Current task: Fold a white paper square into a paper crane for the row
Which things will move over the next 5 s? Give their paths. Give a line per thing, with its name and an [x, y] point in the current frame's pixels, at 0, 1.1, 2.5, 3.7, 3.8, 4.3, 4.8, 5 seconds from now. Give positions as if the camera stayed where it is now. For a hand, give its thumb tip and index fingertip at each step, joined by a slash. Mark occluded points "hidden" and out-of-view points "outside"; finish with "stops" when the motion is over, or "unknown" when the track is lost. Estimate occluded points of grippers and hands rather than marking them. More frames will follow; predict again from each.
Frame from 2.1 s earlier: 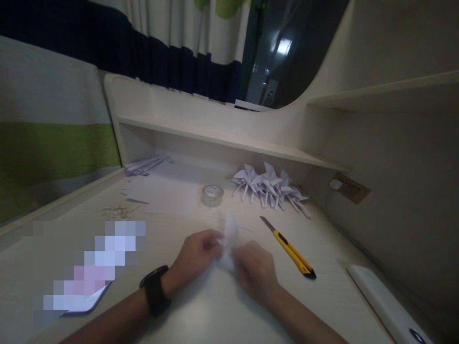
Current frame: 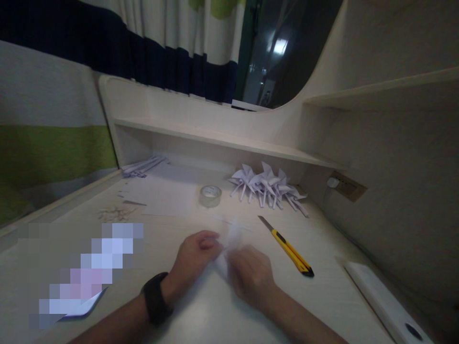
partly folded white paper: [227, 245] [229, 245] [230, 244] [229, 240] [228, 239] [228, 233] stops
right hand: [234, 262]/[228, 263] [232, 265]/[226, 265] [231, 270]/[224, 268] [236, 258]/[228, 255] [237, 255]/[230, 253] [229, 248]/[239, 248] [232, 248]/[241, 244] [233, 246]/[241, 242]

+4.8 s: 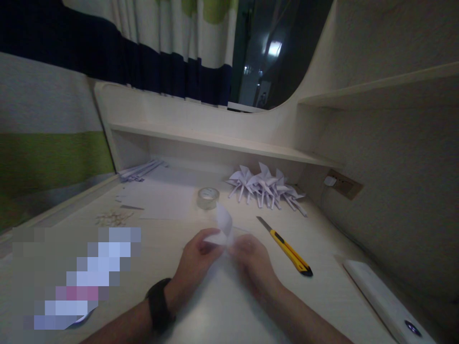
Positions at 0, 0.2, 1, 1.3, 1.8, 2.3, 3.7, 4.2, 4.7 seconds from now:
partly folded white paper: [224, 234] [226, 235] [226, 235] [226, 237] [229, 241] [227, 244] [230, 241] stops
left hand: [223, 247]/[219, 235] [224, 246]/[220, 234] [222, 244]/[218, 233] [223, 250]/[216, 242] [214, 263]/[218, 258] [221, 267]/[220, 274] [227, 250]/[226, 256] stops
right hand: [229, 249]/[239, 245] [230, 247]/[238, 243] [230, 246]/[238, 245] [233, 256]/[230, 255] [240, 245]/[237, 249] [242, 241]/[237, 244] [236, 243]/[236, 249] stops

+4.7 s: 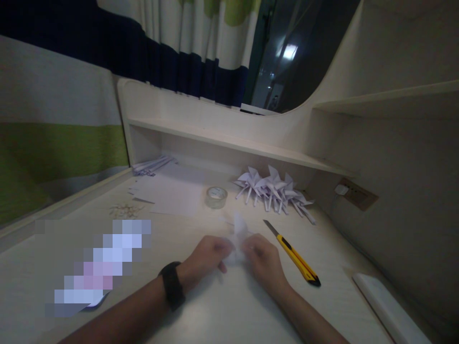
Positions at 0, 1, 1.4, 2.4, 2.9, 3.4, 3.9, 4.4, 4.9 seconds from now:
left hand: [234, 250]/[232, 260] [231, 248]/[232, 259] [231, 248]/[231, 260] [230, 251]/[228, 264] [232, 247]/[234, 257] [231, 246]/[232, 257] [231, 246]/[231, 250] [232, 248]/[234, 249] [232, 249]/[233, 254]
right hand: [245, 244]/[243, 252] [245, 246]/[244, 252] [246, 247]/[244, 253] [245, 260]/[240, 261] [242, 250]/[242, 253] [238, 250]/[240, 250] [238, 253]/[241, 251] [237, 257]/[244, 254] [236, 258]/[246, 254]

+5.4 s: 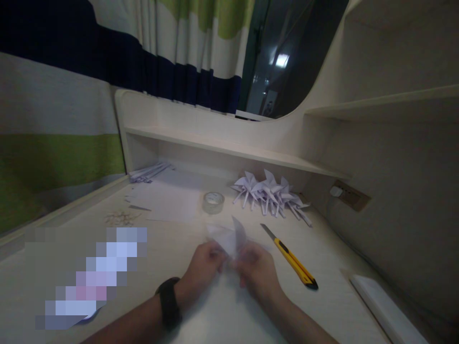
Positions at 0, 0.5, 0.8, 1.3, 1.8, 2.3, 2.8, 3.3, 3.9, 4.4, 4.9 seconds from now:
left hand: [228, 254]/[229, 261] [228, 254]/[228, 260] [228, 254]/[230, 258] [230, 253]/[230, 261] [230, 253]/[232, 258] [237, 254]/[227, 251] [235, 253]/[223, 254] [235, 254]/[219, 256] [235, 255]/[218, 259] [224, 247]/[214, 254] [228, 248]/[222, 250]
right hand: [231, 264]/[242, 260] [232, 263]/[242, 260] [231, 260]/[242, 261] [234, 260]/[241, 260] [235, 258]/[242, 258] [237, 255]/[245, 248] [236, 255]/[247, 250] [235, 255]/[246, 250] [234, 257]/[247, 254] [245, 252]/[242, 250] [246, 256]/[240, 254]

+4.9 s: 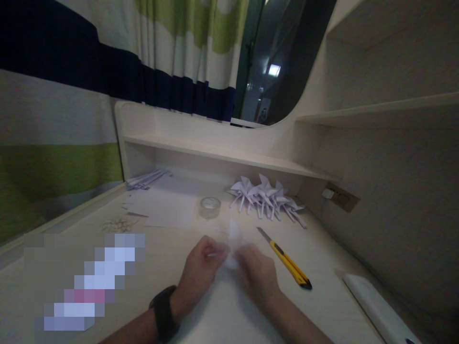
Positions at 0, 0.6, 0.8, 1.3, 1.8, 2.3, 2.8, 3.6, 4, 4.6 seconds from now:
partly folded white paper: [233, 247] [230, 245] [228, 247] [230, 245] [230, 244] [230, 246] [230, 246] [230, 248] [229, 249] [224, 255]
left hand: [224, 251]/[218, 253] [227, 258]/[231, 261] [227, 263]/[231, 270] [227, 259]/[228, 269] [226, 259]/[228, 266] [226, 258]/[226, 268] [222, 260]/[223, 269] [222, 260]/[223, 263] [217, 259]/[222, 258] unknown
right hand: [241, 258]/[235, 257] [239, 258]/[233, 257] [238, 259]/[234, 258] [237, 261]/[233, 261] [235, 266]/[229, 259] [236, 265]/[228, 260] [235, 266]/[228, 262] [237, 265]/[229, 262] [241, 264]/[233, 259] [249, 259]/[242, 258]

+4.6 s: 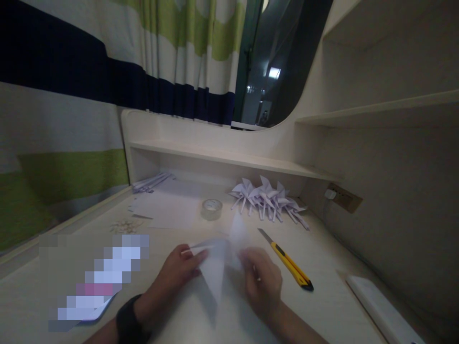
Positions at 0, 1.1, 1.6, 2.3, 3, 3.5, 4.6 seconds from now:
partly folded white paper: [224, 255] [224, 258] [217, 263] [210, 273] stops
right hand: [248, 259]/[241, 258] [235, 259]/[230, 262] [230, 264]/[226, 267] stops

